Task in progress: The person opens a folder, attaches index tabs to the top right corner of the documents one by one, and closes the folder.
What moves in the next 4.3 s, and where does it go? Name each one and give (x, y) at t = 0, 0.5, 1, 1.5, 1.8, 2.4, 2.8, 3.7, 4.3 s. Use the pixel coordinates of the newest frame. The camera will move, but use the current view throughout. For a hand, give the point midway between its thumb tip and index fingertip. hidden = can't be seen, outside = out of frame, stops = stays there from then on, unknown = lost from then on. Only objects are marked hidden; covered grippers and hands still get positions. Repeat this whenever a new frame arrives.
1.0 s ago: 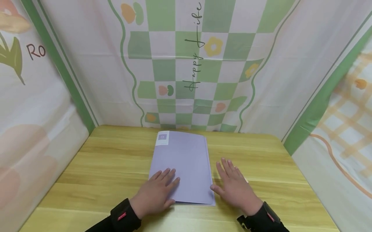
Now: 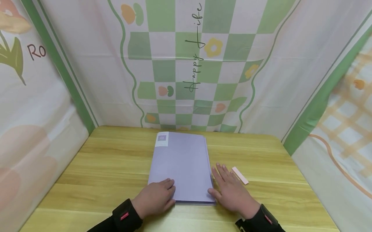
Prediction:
lavender folder: (181, 167) (182, 166) (181, 165) (181, 164) (180, 164) (179, 163) (177, 163) (163, 162) (157, 161)
left hand: (180, 197) (180, 195) (181, 193) (181, 194) (179, 195) (177, 194) (177, 193) (146, 179) (126, 168)
right hand: (217, 180) (224, 176) (211, 182) (206, 188) (206, 188) (208, 192) stops

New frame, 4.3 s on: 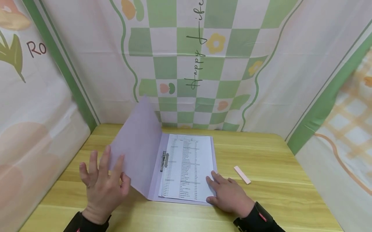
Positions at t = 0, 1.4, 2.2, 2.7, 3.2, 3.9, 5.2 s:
left hand: (126, 167) (143, 177) (163, 170) (164, 169) (163, 172) (163, 173) (178, 192)
right hand: (213, 191) (213, 191) (213, 192) (213, 192) (213, 192) (214, 190) (243, 178)

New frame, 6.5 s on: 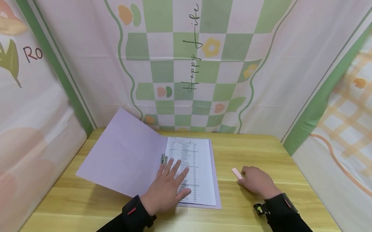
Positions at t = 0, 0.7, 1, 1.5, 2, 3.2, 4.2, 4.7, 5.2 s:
pink index tab pad: (239, 175) (236, 174) (228, 170) (214, 169) (204, 173) (199, 176) (201, 179) stops
left hand: (196, 180) (200, 174) (200, 171) (202, 165) (207, 168) (208, 175) (211, 180) stops
right hand: (247, 180) (246, 179) (240, 176) (226, 174) (215, 178) (210, 180) stops

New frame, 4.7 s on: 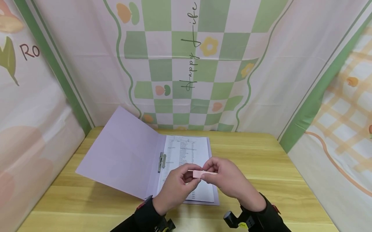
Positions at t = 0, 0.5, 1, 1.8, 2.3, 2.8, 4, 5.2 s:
pink index tab pad: (202, 175) (200, 175) (200, 176) (199, 175) (201, 178) (216, 185) (244, 215) (249, 210)
single pink index tab: hidden hidden (203, 177) (205, 175) (211, 173) (225, 165) (241, 159) (236, 158)
left hand: (209, 176) (209, 176) (208, 178) (206, 177) (207, 178) (219, 188) (249, 218) (249, 214)
right hand: (208, 175) (209, 177) (209, 178) (213, 178) (221, 175) (235, 168) (251, 161) (246, 161)

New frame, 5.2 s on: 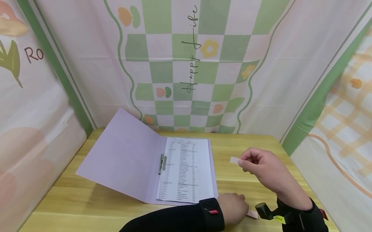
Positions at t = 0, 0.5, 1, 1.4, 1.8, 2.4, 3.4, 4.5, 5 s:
pink index tab pad: (250, 213) (250, 213) (242, 208) stops
single pink index tab: (236, 160) (232, 161) (229, 154) (219, 141) (211, 136) (206, 131) (204, 134) (204, 138) (204, 140)
left hand: (250, 218) (247, 222) (225, 178) (210, 139) (211, 138) (209, 132) (207, 135) (207, 141) (206, 142)
right hand: (246, 163) (242, 162) (240, 157) (230, 145) (221, 139) (216, 134) (213, 134) (213, 140) (214, 143)

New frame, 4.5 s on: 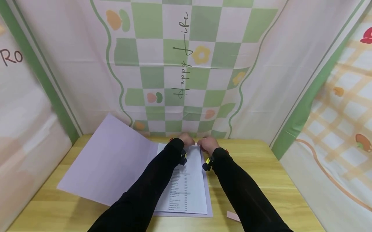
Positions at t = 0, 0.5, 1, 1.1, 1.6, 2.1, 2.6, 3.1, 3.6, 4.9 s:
right hand: (205, 145) (206, 148) (206, 148) (206, 148) (207, 146) (206, 147) (206, 147) (207, 148) (209, 147) (220, 151)

